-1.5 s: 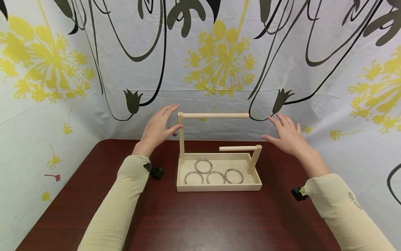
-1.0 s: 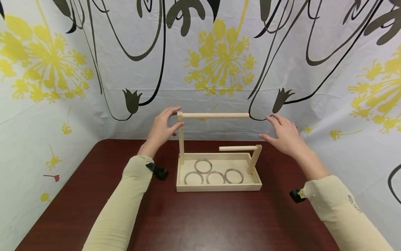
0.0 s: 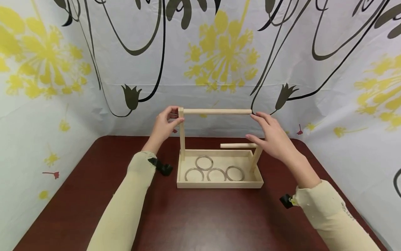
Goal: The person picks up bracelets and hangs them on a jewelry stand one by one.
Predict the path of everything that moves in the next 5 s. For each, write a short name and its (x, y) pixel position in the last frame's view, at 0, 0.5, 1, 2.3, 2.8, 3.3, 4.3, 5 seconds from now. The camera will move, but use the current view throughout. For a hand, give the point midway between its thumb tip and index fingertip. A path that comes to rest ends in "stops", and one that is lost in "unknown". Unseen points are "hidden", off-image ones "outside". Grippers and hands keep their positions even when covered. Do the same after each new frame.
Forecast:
translucent pink bangle bracelet: (204, 163) (204, 163) (204, 163) (204, 163) (204, 163) (202, 160) (196, 158) (193, 151)
right hand: (252, 125) (242, 126) (225, 140) (206, 153) (211, 152) (207, 159) (199, 157) (196, 152)

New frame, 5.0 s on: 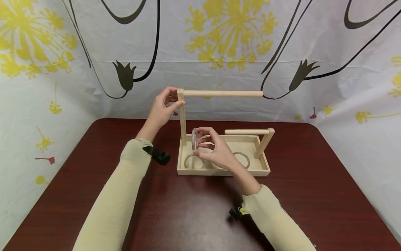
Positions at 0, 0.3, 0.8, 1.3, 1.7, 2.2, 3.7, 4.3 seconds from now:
translucent pink bangle bracelet: (195, 140) (200, 135) (216, 124) (240, 112) (255, 105) (261, 102) (245, 98) (235, 98)
right hand: (198, 141) (204, 136) (221, 124) (245, 111) (259, 106) (265, 101) (249, 100) (240, 101)

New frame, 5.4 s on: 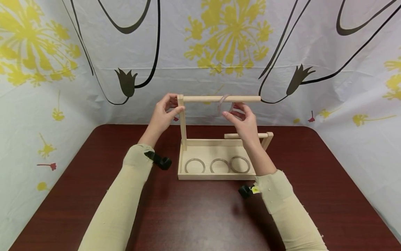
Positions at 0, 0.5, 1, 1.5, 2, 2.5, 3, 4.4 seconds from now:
right hand: (233, 106) (235, 107) (238, 109) (237, 113) (229, 120) (214, 134) (205, 146) (200, 162)

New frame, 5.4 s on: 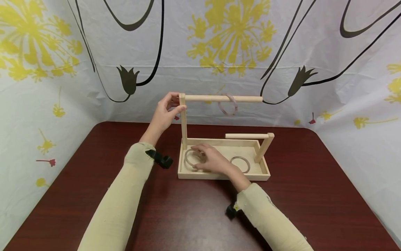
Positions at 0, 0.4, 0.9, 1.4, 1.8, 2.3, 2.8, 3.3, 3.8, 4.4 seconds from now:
translucent pink bangle bracelet: (194, 159) (195, 155) (195, 153) (197, 151) (201, 149) (210, 144) (220, 137) (233, 128) (247, 118) (259, 104)
right hand: (195, 157) (196, 154) (196, 152) (199, 150) (204, 148) (212, 144) (223, 137) (237, 128) (252, 117) (261, 103)

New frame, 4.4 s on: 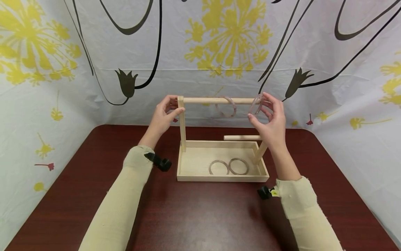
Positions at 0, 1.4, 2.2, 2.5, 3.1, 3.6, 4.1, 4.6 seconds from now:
translucent pink bangle bracelet: (256, 105) (242, 106) stops
right hand: (259, 104) (256, 102) (255, 102) (259, 105) (264, 111) (265, 119) (271, 123) (271, 129)

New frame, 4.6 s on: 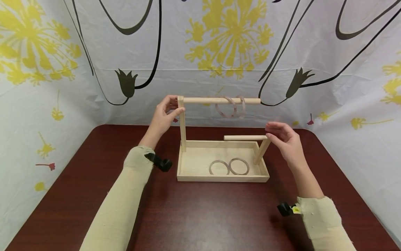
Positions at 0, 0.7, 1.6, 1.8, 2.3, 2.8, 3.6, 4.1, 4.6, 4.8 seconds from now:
left hand: (187, 104) (187, 104) (186, 108) (187, 111) (188, 117) (196, 127) (203, 140) (206, 143) (209, 146) (210, 147)
right hand: (271, 130) (269, 136) stops

